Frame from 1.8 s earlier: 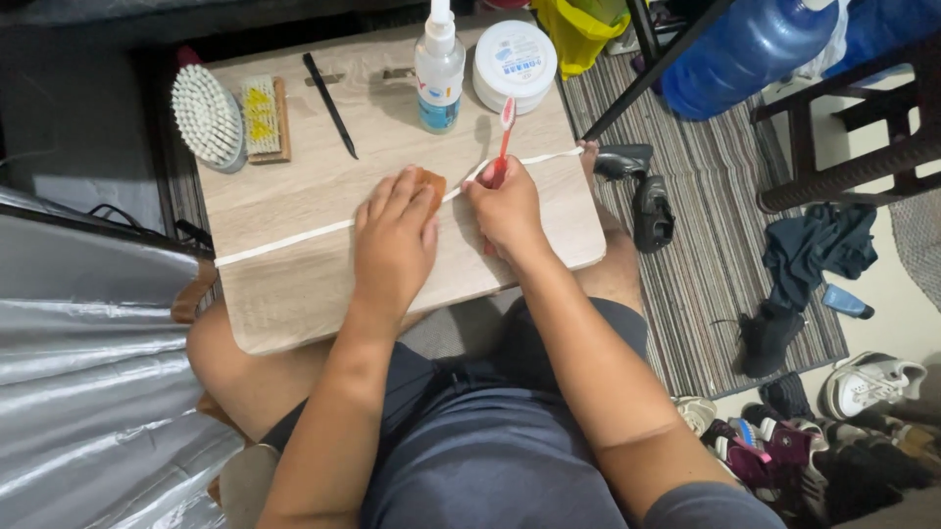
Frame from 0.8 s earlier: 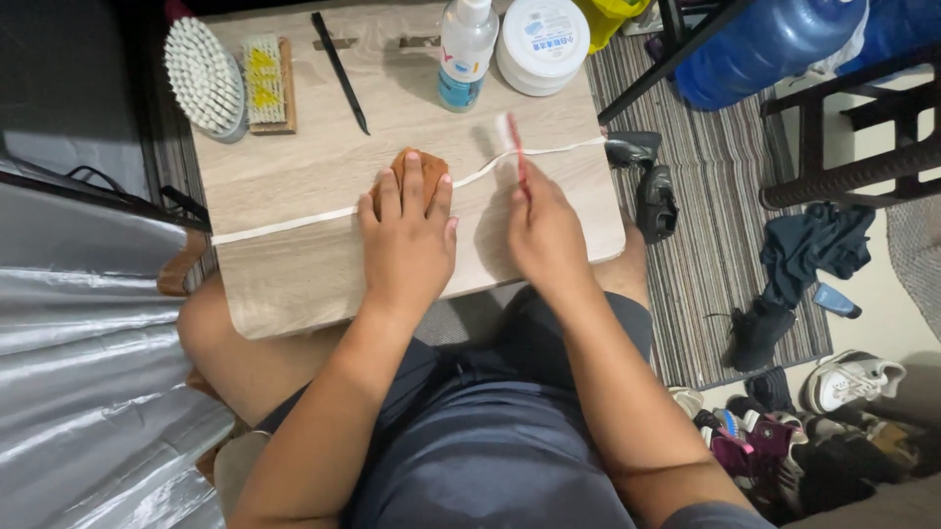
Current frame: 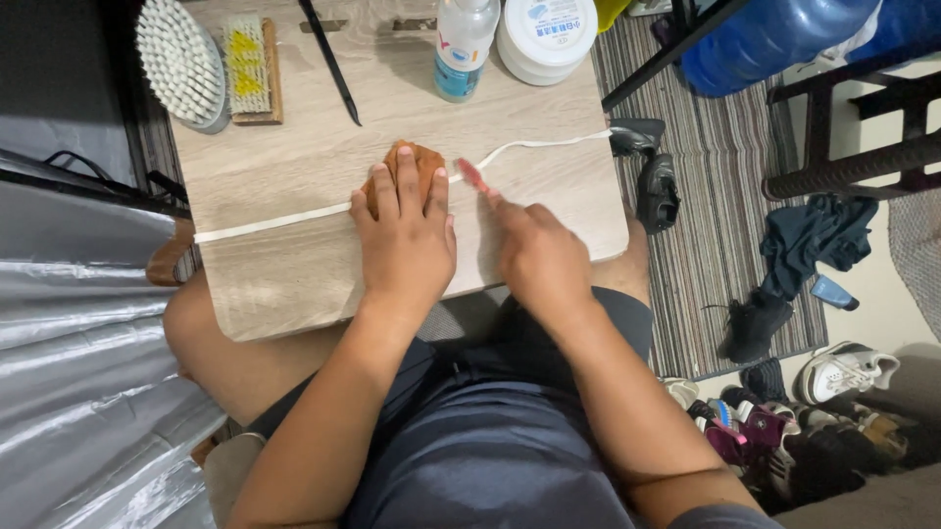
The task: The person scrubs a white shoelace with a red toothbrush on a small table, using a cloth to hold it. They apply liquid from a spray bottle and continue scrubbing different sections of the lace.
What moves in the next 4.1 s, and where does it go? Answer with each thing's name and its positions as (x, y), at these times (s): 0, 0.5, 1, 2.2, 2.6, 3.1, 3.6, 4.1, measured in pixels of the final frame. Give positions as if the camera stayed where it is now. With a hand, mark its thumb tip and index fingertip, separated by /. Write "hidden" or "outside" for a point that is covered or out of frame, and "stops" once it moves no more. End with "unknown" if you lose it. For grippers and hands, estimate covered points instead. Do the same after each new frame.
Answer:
red toothbrush: (491, 197) (486, 201) (514, 176) (487, 183) (491, 184) (524, 174) (542, 164) (511, 173)
right hand: (512, 229)/(495, 204) (507, 237)/(492, 214) (531, 212)/(518, 184) (502, 213)/(490, 191) (501, 215)/(496, 196) (529, 196)/(523, 170) (549, 201)/(544, 168) (524, 204)/(515, 181)

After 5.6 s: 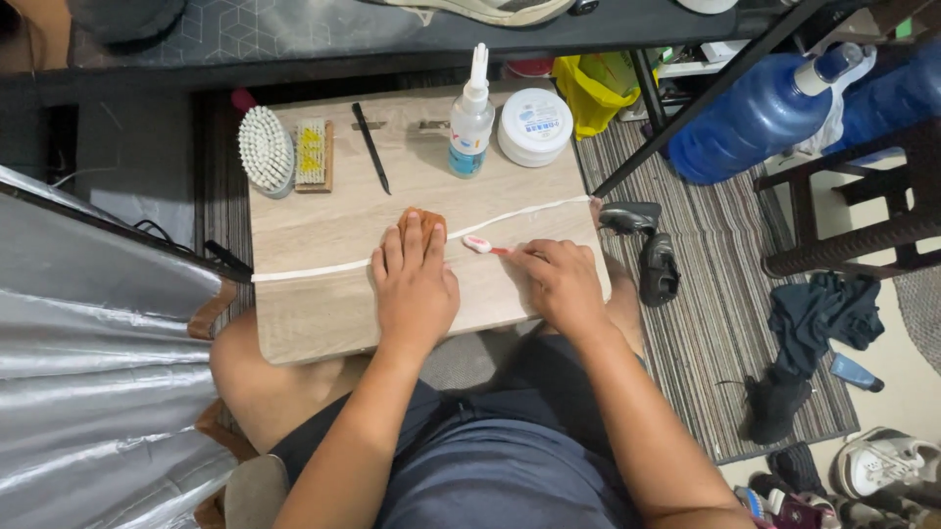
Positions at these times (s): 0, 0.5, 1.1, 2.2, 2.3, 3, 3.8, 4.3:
red toothbrush: (509, 253) (504, 270) (513, 273) (522, 270) stops
spray bottle with blue label: (470, 126) (470, 126) (470, 126) (502, 133) (519, 137) (585, 293) (594, 287) (603, 282)
right hand: (529, 264)/(506, 260) (525, 281)/(502, 266) (527, 274)/(519, 275) (510, 125)/(524, 63) (531, 125)/(541, 71) (552, 246)/(548, 245) (566, 241)/(559, 245) (577, 237)/(570, 239)

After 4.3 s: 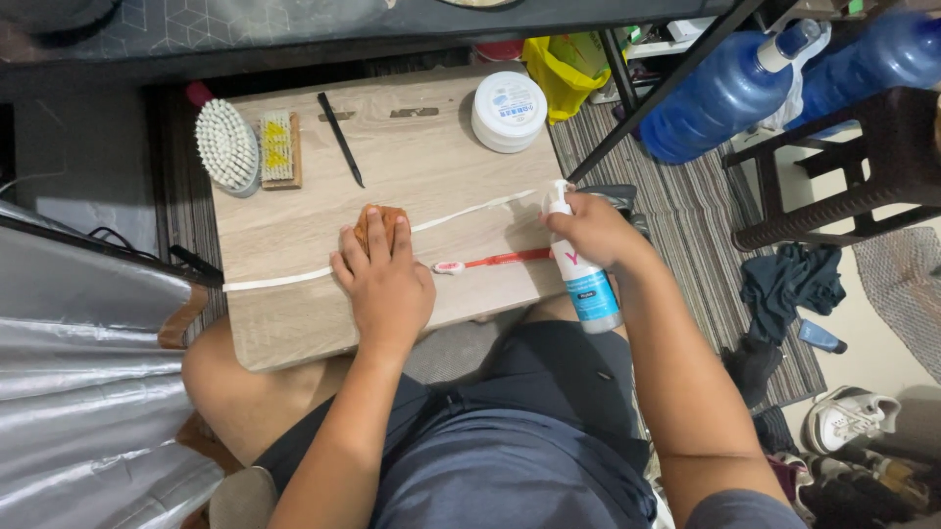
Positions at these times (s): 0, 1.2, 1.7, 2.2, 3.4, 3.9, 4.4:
red toothbrush: (500, 259) (500, 259) (504, 265) (460, 238) (513, 227) (515, 229) (497, 224)
orange-brown cloth: (382, 225) (381, 220) (384, 223) (382, 222) (384, 223) (425, 210) (423, 210)
white shoelace: (419, 228) (417, 225) (421, 225) (419, 226) (419, 227) (456, 210) (454, 210)
spray bottle with blue label: (581, 267) (446, 115) stops
left hand: (415, 268)/(403, 221) (416, 266)/(399, 217) (416, 267)/(406, 221) (415, 266)/(404, 220) (409, 262)/(403, 219) (443, 245)/(439, 210) (441, 248)/(436, 208)
right hand: (553, 223)/(546, 225) (456, 104)/(475, 51) (518, 280)/(525, 268) (479, 279)/(465, 244) (526, 256)/(523, 245) (526, 258)/(522, 241) (511, 257)/(505, 244)

